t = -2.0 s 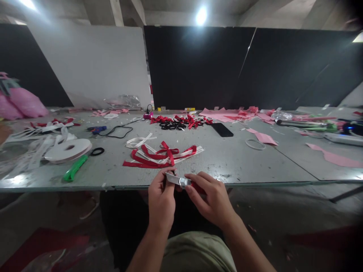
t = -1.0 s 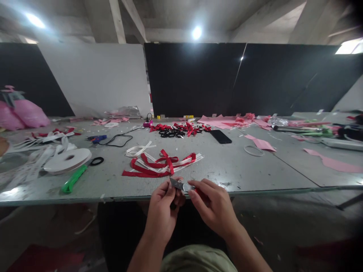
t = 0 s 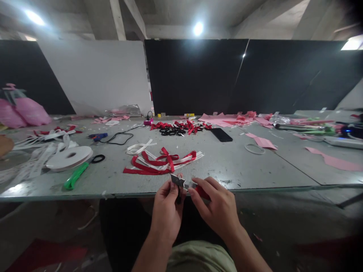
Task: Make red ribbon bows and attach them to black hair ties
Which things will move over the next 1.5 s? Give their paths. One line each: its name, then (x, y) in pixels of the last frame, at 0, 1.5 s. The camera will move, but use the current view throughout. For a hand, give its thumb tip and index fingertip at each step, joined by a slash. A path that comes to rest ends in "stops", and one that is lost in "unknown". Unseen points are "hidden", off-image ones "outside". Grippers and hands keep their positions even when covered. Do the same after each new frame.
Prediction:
left hand: (178, 181)/(178, 178) (181, 181)/(185, 183)
right hand: (193, 191)/(192, 181) (187, 184)/(186, 194)

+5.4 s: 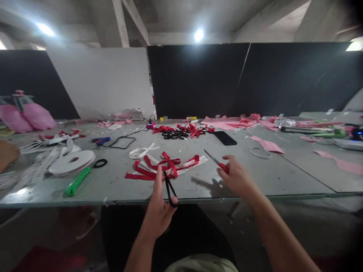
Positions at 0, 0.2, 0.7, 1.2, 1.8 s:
red utility knife: (222, 166) (216, 160) (223, 169) stops
right hand: (223, 167)/(223, 159) (217, 165)/(216, 162) unknown

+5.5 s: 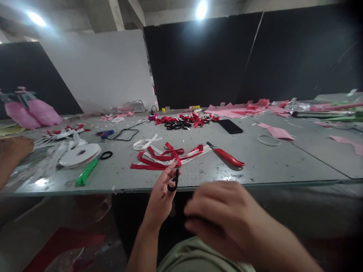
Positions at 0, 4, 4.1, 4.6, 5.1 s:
black hair tie: (174, 182) (213, 187) (212, 187) (212, 187) (185, 179)
right hand: (190, 227)/(184, 224) (219, 184)/(218, 192) (219, 183)/(218, 192) (221, 182)/(220, 192) (193, 174)/(190, 179)

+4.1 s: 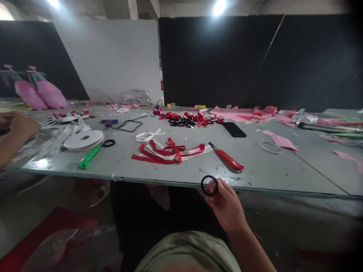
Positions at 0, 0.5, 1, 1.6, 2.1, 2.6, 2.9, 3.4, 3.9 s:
black hair tie: (209, 185) (209, 185) (184, 174) (157, 150) (159, 154) (155, 158) (156, 156) stops
red ribbon bow: (175, 148) (175, 148) (175, 148) (170, 147) (172, 147) (163, 154) (163, 154) (162, 154) (165, 154)
right hand: (217, 183)/(214, 191) (219, 182)/(216, 191) (193, 170)/(189, 174) (173, 148)/(173, 148) (174, 143)/(172, 143) (168, 151)/(167, 149) (167, 151)/(166, 149) (165, 151)/(166, 149) (162, 153)/(161, 153)

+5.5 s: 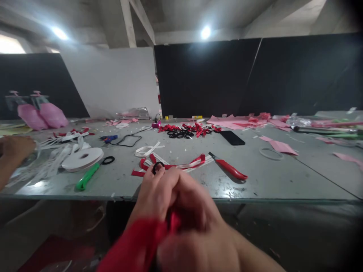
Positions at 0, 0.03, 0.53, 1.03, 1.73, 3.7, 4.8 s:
black hair tie: (158, 168) (158, 168) (159, 169) (158, 170) (168, 178) (186, 145) (186, 151)
red ribbon bow: (150, 238) (149, 237) (140, 225) (135, 218) (169, 195) (187, 154) (185, 155)
blue hot glue gun: (110, 138) (110, 138) (110, 138) (110, 138) (110, 138) (167, 154) (161, 144)

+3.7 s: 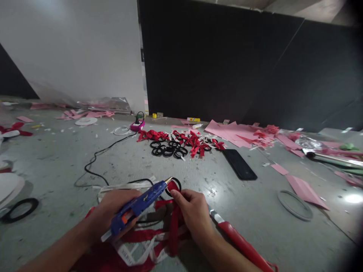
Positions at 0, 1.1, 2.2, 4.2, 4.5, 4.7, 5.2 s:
black hair tie: (174, 187) (172, 201) (173, 186) stops
blue hot glue gun: (138, 206) (133, 183) (128, 188) (136, 192) stops
left hand: (136, 210)/(135, 210) (142, 194)/(138, 196) (138, 201)/(135, 203) (141, 203)/(134, 213) (141, 201)/(132, 210) stops
right hand: (173, 190)/(177, 206) (167, 198)/(163, 201) (175, 189)/(175, 180) (179, 187)/(179, 189) stops

